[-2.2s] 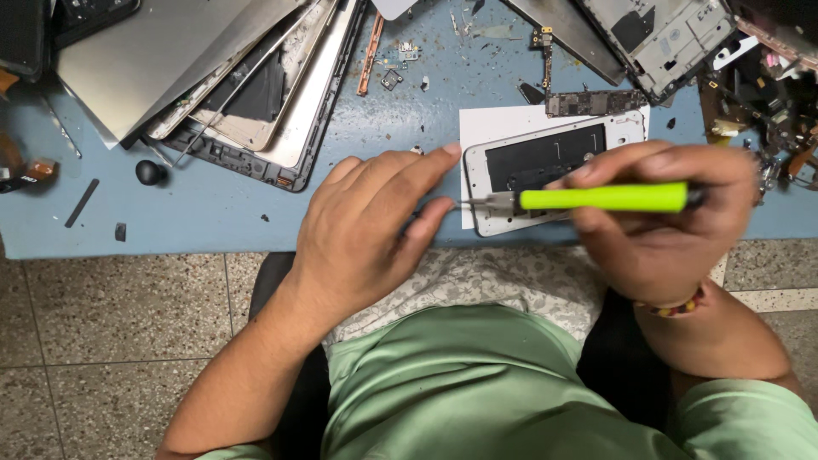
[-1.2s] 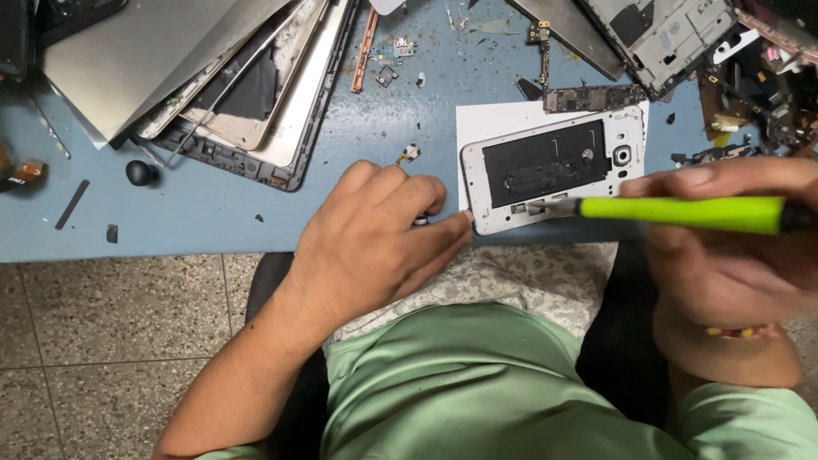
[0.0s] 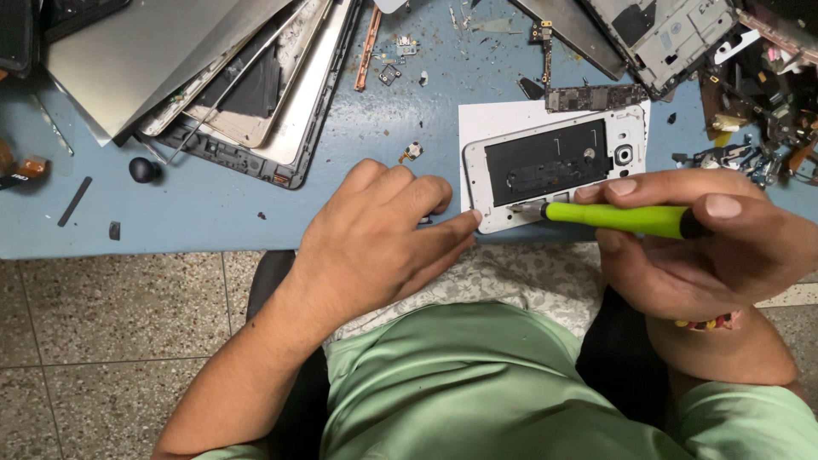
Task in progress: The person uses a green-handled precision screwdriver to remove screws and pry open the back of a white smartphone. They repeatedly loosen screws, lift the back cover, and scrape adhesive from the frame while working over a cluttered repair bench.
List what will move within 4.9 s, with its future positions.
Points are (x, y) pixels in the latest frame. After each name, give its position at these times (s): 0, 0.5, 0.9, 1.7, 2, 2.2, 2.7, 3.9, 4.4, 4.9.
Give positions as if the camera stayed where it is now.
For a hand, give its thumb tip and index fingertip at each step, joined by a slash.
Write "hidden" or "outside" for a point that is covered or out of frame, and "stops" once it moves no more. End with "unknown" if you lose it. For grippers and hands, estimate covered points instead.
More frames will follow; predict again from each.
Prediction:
green-handled precision screwdriver: (606, 217) (596, 219) (581, 238) (598, 216) (574, 192) (569, 190) (557, 185) hidden (532, 180) (531, 181)
left hand: (468, 249)/(475, 221) (468, 249)/(475, 221) (467, 246)/(467, 222) (468, 236)/(463, 215) (470, 242)/(473, 214) (469, 242)/(473, 213) (467, 237)/(475, 211) stops
right hand: (605, 221)/(692, 190) (596, 229)/(676, 193) (579, 253)/(621, 229) (611, 238)/(709, 203) (578, 201)/(667, 167) (572, 201)/(657, 162) (547, 205)/(634, 159) (541, 234)/(496, 196) (531, 210)/(517, 155) (531, 225)/(521, 154)

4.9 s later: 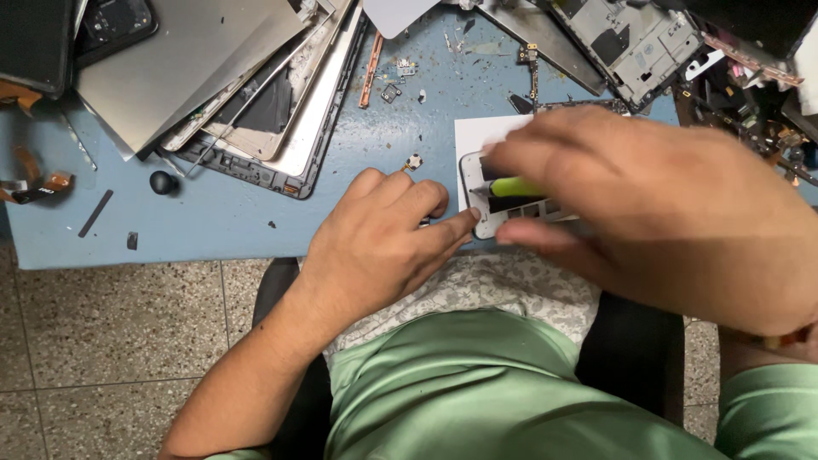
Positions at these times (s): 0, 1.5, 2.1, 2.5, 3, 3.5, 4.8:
green-handled precision screwdriver: (524, 187) (536, 189) (533, 190) (546, 184) (550, 196) (621, 175) (657, 117)
left hand: (463, 243)/(470, 222) (461, 243)/(468, 223) (466, 240)/(469, 222) (463, 240)/(468, 221) (459, 225)/(450, 208) (449, 210)/(447, 193) (470, 254)/(473, 193)
right hand: (526, 228)/(514, 162) (529, 226)/(524, 167) (538, 221)/(522, 180) (537, 221)/(540, 140) (547, 209)/(545, 179) (615, 208)/(624, 163) (654, 136)/(706, 88)

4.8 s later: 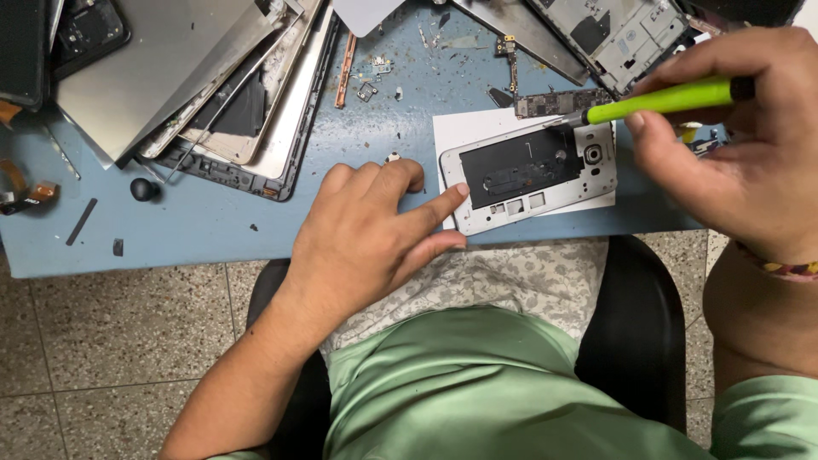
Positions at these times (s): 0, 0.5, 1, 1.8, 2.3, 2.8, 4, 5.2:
green-handled precision screwdriver: (645, 105) (635, 99) (634, 103) (628, 106) (632, 101) (635, 100) (625, 95) (627, 101)
right hand: (644, 124)/(694, 73) (632, 112)/(650, 74) (636, 114)/(622, 58) (651, 113)/(648, 92) (613, 118)/(622, 77) (616, 126)/(627, 63) (611, 135)/(615, 54) (619, 118)/(623, 51)

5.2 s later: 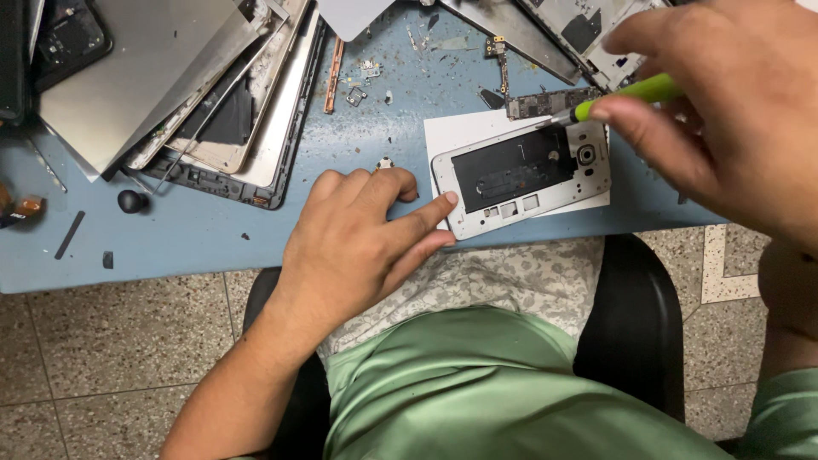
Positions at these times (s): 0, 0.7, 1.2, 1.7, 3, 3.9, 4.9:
green-handled precision screwdriver: (620, 100) (589, 109) (572, 117) (579, 120) hidden hidden (635, 112)
left hand: (446, 243)/(449, 201) (452, 242)/(443, 186) (448, 236)/(443, 187) (446, 236)/(444, 191) (441, 227)/(442, 195) (442, 228)/(443, 196) (435, 223)/(437, 198)
right hand: (612, 116)/(614, 49) (615, 124)/(606, 79) (626, 126)/(587, 105) (632, 143)/(597, 131) (553, 150)/(520, 110) (558, 142)/(542, 110) (640, 123)/(681, 65)

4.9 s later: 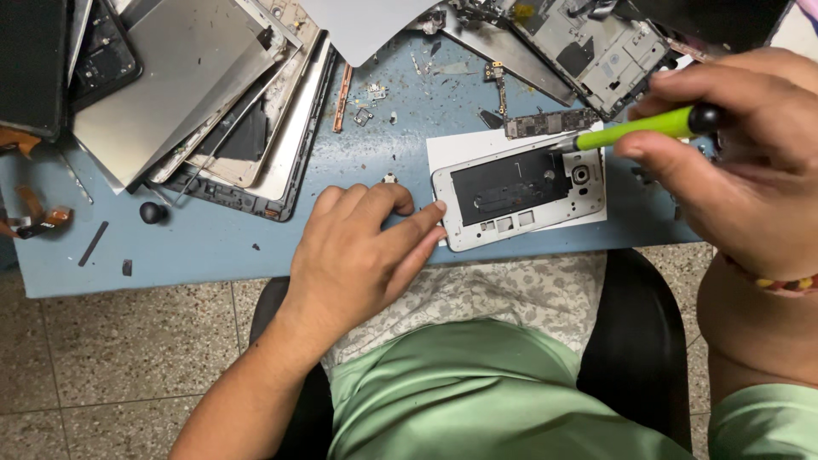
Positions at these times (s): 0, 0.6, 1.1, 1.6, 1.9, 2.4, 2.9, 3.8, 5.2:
green-handled precision screwdriver: (629, 132) (619, 127) (597, 162) (521, 219) (584, 194) (699, 205) (683, 218) (660, 232) hidden
left hand: (437, 236)/(439, 211) (440, 236)/(442, 211) (432, 232)/(429, 200) (428, 227)/(424, 208) (424, 212)/(422, 185) (433, 244)/(438, 214) (448, 282)/(448, 234) (444, 265)/(445, 232) (450, 259)/(455, 230)
right hand: (634, 142)/(671, 87) (621, 140)/(659, 89) (599, 180)/(641, 118) (517, 253)/(539, 188) (601, 217)/(646, 149) (709, 223)/(767, 169) (698, 227)/(758, 196) (666, 249)/(715, 207) unknown

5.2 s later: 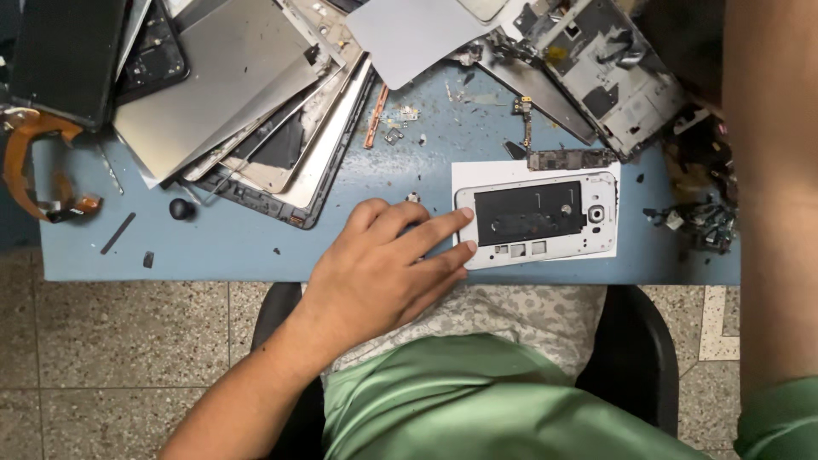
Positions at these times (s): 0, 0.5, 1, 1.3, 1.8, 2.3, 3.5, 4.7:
green-handled precision screwdriver: hidden hidden (795, 78) (760, 238) (678, 273) (667, 278) (641, 267) (637, 264)

